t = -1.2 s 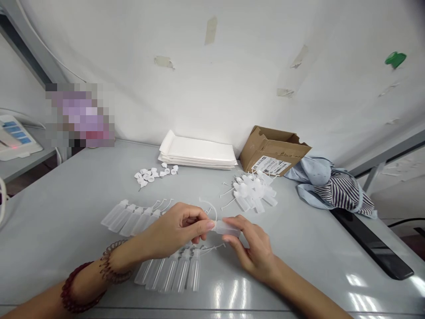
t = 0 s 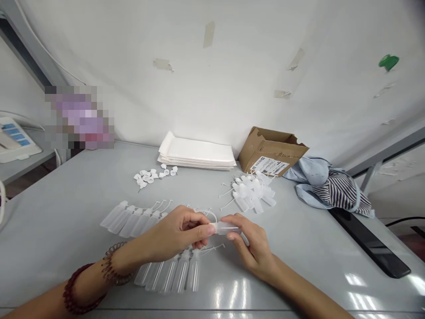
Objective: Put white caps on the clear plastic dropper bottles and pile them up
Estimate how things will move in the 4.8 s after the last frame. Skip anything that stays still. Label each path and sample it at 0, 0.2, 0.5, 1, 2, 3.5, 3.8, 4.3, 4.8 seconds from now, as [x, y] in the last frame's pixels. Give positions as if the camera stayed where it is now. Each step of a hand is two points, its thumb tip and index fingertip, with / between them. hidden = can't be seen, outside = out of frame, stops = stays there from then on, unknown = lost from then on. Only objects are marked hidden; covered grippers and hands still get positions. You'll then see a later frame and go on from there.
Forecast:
clear plastic dropper bottle: [226, 229] [225, 226] [224, 224] [225, 228] [266, 182] hidden hidden hidden hidden
clear plastic dropper bottle: [193, 272] [193, 272] [193, 272] [193, 272] [193, 272] [193, 272] [193, 271] [210, 252] [213, 254]
small white cap: hidden hidden hidden hidden hidden hidden [154, 179] [199, 216] [202, 228]
left hand: [216, 227]/[209, 249] [214, 228]/[210, 240] [211, 229]/[214, 232] [213, 232]/[199, 251] [187, 188]/[184, 177] unknown
right hand: [231, 233]/[221, 223] [229, 227]/[220, 222] [228, 220]/[218, 224] [227, 230]/[218, 224] [263, 184]/[263, 180] [184, 304]/[195, 248] [187, 298]/[194, 252] [208, 273]/[206, 232] [218, 287]/[208, 233]

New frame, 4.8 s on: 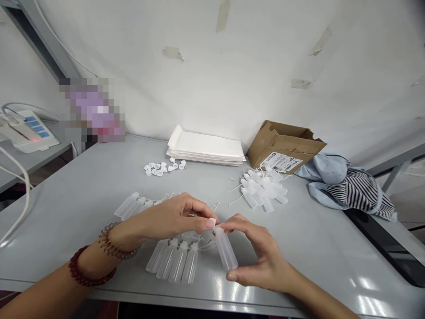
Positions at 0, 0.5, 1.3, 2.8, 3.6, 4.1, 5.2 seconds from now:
clear plastic dropper bottle: [226, 250] [234, 245] [231, 223] [230, 224] [227, 222] [226, 230] [229, 220]
left hand: [217, 223]/[221, 234] [218, 228]/[227, 237] [217, 221]/[224, 220] [216, 208]/[210, 214] [217, 218]/[212, 225] [217, 216]/[198, 238] [219, 217]/[217, 223]
right hand: [230, 283]/[219, 228] [250, 266]/[223, 230] [237, 224]/[230, 233] [232, 229]/[229, 235] [232, 222]/[236, 246] [229, 237]/[228, 237] [235, 216]/[235, 236]

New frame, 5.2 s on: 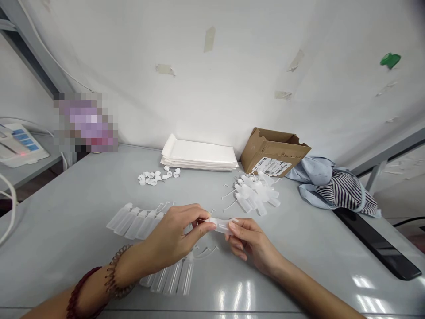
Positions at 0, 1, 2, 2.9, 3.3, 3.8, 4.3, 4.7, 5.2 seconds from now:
clear plastic dropper bottle: [222, 226] [257, 187] [269, 187] hidden hidden hidden hidden hidden hidden
clear plastic dropper bottle: [185, 276] [185, 276] [185, 276] [185, 276] [190, 281] [199, 280] [234, 228] [232, 218] [226, 219]
small white cap: [211, 222] [245, 179] hidden hidden hidden hidden hidden hidden hidden
small white cap: hidden hidden hidden [167, 191] [172, 196] [188, 198] [208, 221] stops
left hand: [212, 223]/[211, 230] [201, 204]/[203, 192] [152, 179]/[156, 176] [164, 192]/[171, 194] [167, 196]/[176, 196] [190, 200]/[194, 197] [212, 229]/[211, 221] [213, 230]/[212, 222] [215, 230]/[215, 222]
right hand: [228, 222]/[229, 242] [263, 194]/[260, 200] [267, 189]/[267, 186] [187, 315]/[184, 272] [188, 306]/[186, 277] [203, 301]/[196, 279] [247, 234]/[237, 217] [242, 213]/[233, 212] [237, 213]/[230, 212]

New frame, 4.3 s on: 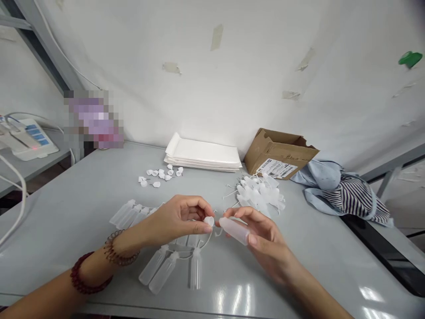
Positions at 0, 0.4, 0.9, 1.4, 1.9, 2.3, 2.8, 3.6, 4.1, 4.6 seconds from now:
clear plastic dropper bottle: [236, 230] [234, 220] [229, 221] [224, 218] [225, 222] [224, 226] [222, 228] [223, 226] [221, 221] [223, 222]
left hand: [213, 230]/[213, 222] [214, 231]/[213, 222] [216, 231]/[216, 223] [214, 225]/[212, 219] [217, 227]/[214, 221] [213, 227]/[215, 226] [211, 223]/[216, 235] [213, 220]/[217, 221] [210, 205]/[204, 222] [215, 218]/[213, 225]
right hand: [250, 237]/[239, 219] [245, 215]/[235, 214] [239, 215]/[232, 213] [237, 214]/[231, 214] [231, 229]/[222, 211] [229, 233]/[216, 219] [226, 221]/[227, 249] [228, 218]/[227, 245] [229, 220]/[219, 228] [230, 219]/[221, 229]

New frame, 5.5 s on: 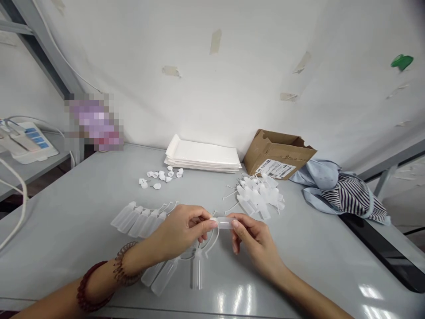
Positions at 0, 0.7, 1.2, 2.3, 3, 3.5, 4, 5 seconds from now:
clear plastic dropper bottle: [224, 223] [226, 219] [228, 226] [258, 184] [261, 196] [262, 198] [262, 198] hidden
clear plastic dropper bottle: [197, 270] [197, 270] [197, 270] [197, 270] [197, 270] [197, 270] [198, 277] [229, 238]
small white cap: [214, 222] [213, 218] [215, 223] [246, 179] hidden hidden hidden hidden
small white cap: hidden hidden hidden [157, 186] [158, 189] [159, 189] [162, 188] [212, 225]
left hand: [217, 223]/[213, 233] [218, 214]/[210, 236] [218, 222]/[210, 241] [154, 185]/[159, 184] [154, 189]/[156, 195] [156, 189]/[155, 195] [163, 189]/[161, 193] [216, 227]/[221, 230]
right hand: [232, 219]/[225, 228] [232, 222]/[226, 218] [234, 232]/[225, 221] [262, 189]/[259, 185] [254, 196]/[261, 188] [196, 314]/[196, 259] [196, 303]/[193, 261] [242, 247]/[226, 229]

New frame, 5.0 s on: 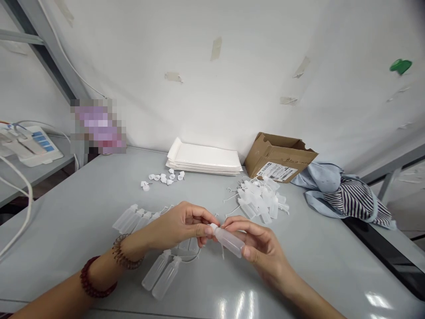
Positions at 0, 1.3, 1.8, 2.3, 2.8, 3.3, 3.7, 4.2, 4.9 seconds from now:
clear plastic dropper bottle: [230, 242] [226, 231] [230, 224] [226, 230] [227, 231] [228, 232] [227, 230] [242, 205] [271, 193]
small white cap: [213, 229] [214, 227] [218, 218] [214, 226] [217, 225] [216, 227] [217, 228] [232, 202] hidden
left hand: [217, 231]/[222, 233] [215, 229]/[220, 230] [213, 230]/[219, 204] [217, 222]/[211, 241] [213, 225]/[222, 223] [220, 222]/[210, 243] [215, 230]/[217, 234] [201, 209]/[206, 204] [148, 186]/[147, 186]
right hand: [243, 251]/[227, 232] [232, 230]/[222, 236] [234, 218]/[231, 241] [233, 238]/[222, 224] [230, 222]/[233, 249] [232, 238]/[223, 224] [232, 225]/[224, 237] [246, 211]/[240, 217] [267, 196]/[278, 201]

